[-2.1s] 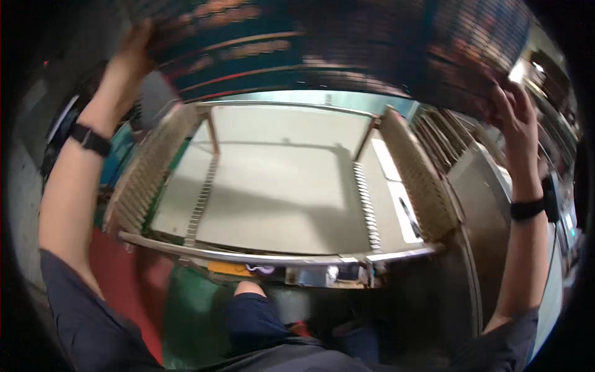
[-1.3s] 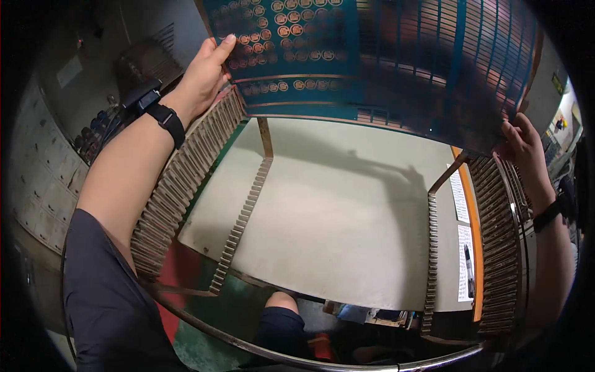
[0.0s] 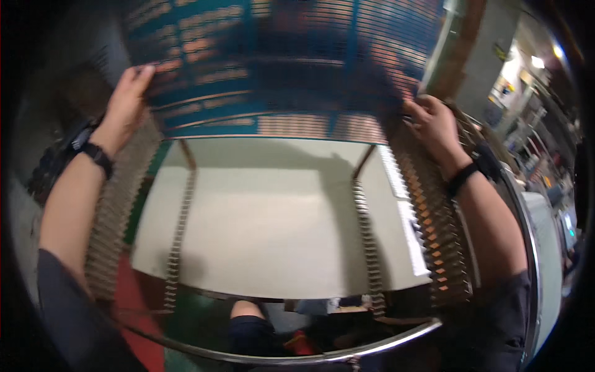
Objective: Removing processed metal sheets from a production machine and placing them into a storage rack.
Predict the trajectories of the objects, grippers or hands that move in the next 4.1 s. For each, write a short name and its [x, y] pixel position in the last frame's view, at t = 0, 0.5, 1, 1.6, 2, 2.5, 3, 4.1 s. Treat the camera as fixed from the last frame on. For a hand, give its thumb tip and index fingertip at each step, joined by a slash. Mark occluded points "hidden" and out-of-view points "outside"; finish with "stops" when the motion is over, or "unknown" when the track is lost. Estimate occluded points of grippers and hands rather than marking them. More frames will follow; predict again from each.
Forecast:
stack of blue copper-patterned sheets: [279, 56] [272, 54] [280, 65] [281, 69] [269, 83] [279, 88] [279, 88] [272, 96]
left hand: [151, 65]/[159, 66] [147, 62]/[152, 62] [145, 57]/[156, 56] [143, 52]/[147, 54] [144, 54]/[144, 58] [130, 52]/[130, 50] [137, 47]/[143, 44] [136, 44]/[132, 22]
right hand: [407, 101]/[409, 103] [420, 96]/[423, 100] [413, 96]/[416, 96] [412, 98]/[415, 97] [429, 93]/[422, 97] [417, 87]/[417, 89] [420, 87]/[418, 86] [421, 84]/[440, 58]

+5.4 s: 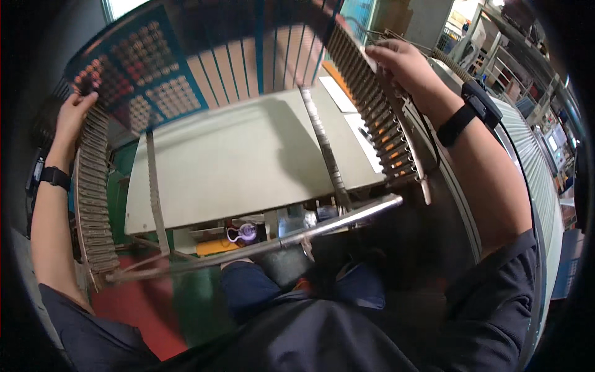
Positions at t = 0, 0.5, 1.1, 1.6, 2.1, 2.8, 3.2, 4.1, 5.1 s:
stack of blue copper-patterned sheets: [209, 56] outside [223, 39] [162, 58] [187, 41] [198, 16] [151, 18] [266, 48] [280, 81]
slotted metal storage rack: [237, 163] [240, 106] [234, 114] [193, 125] [200, 127] [221, 133] [237, 110] [266, 108] [287, 144]
left hand: [95, 88]/[92, 92] [67, 105]/[50, 96] [64, 129]/[44, 120] [69, 127]/[51, 115] [64, 127]/[48, 108] [61, 140]/[42, 127] [256, 204]/[247, 185] [235, 127]/[211, 132] [237, 158]/[208, 165]
right hand: [369, 49]/[372, 56] [410, 58]/[406, 66] unknown

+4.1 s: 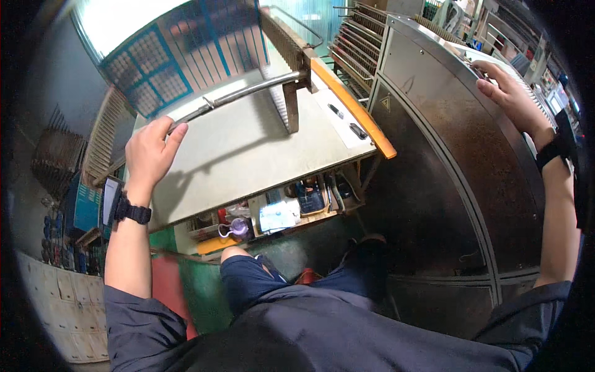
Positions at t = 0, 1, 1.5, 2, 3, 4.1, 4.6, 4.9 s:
stack of blue copper-patterned sheets: [186, 51] [190, 69] stops
slotted metal storage rack: [205, 102] [211, 126] stops
left hand: [185, 125]/[169, 134] [183, 152]/[163, 163] [191, 158]/[180, 142] [226, 134]/[208, 134] [220, 140]/[216, 143] [214, 141]/[216, 120] [189, 126]/[191, 124] [192, 129]/[194, 120]

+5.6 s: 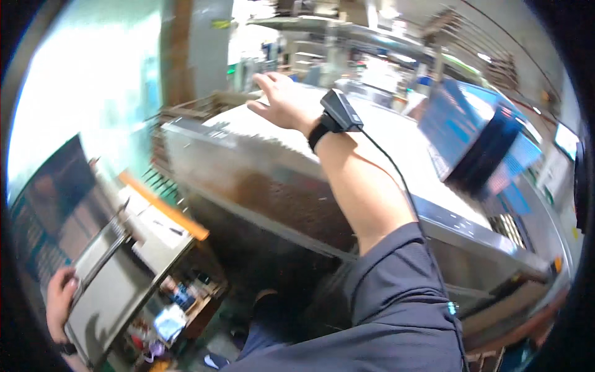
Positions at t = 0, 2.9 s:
blue copper-patterned sheet: [474, 139] [348, 92]
right hand: [251, 105]/[258, 79] [443, 106]/[440, 90]

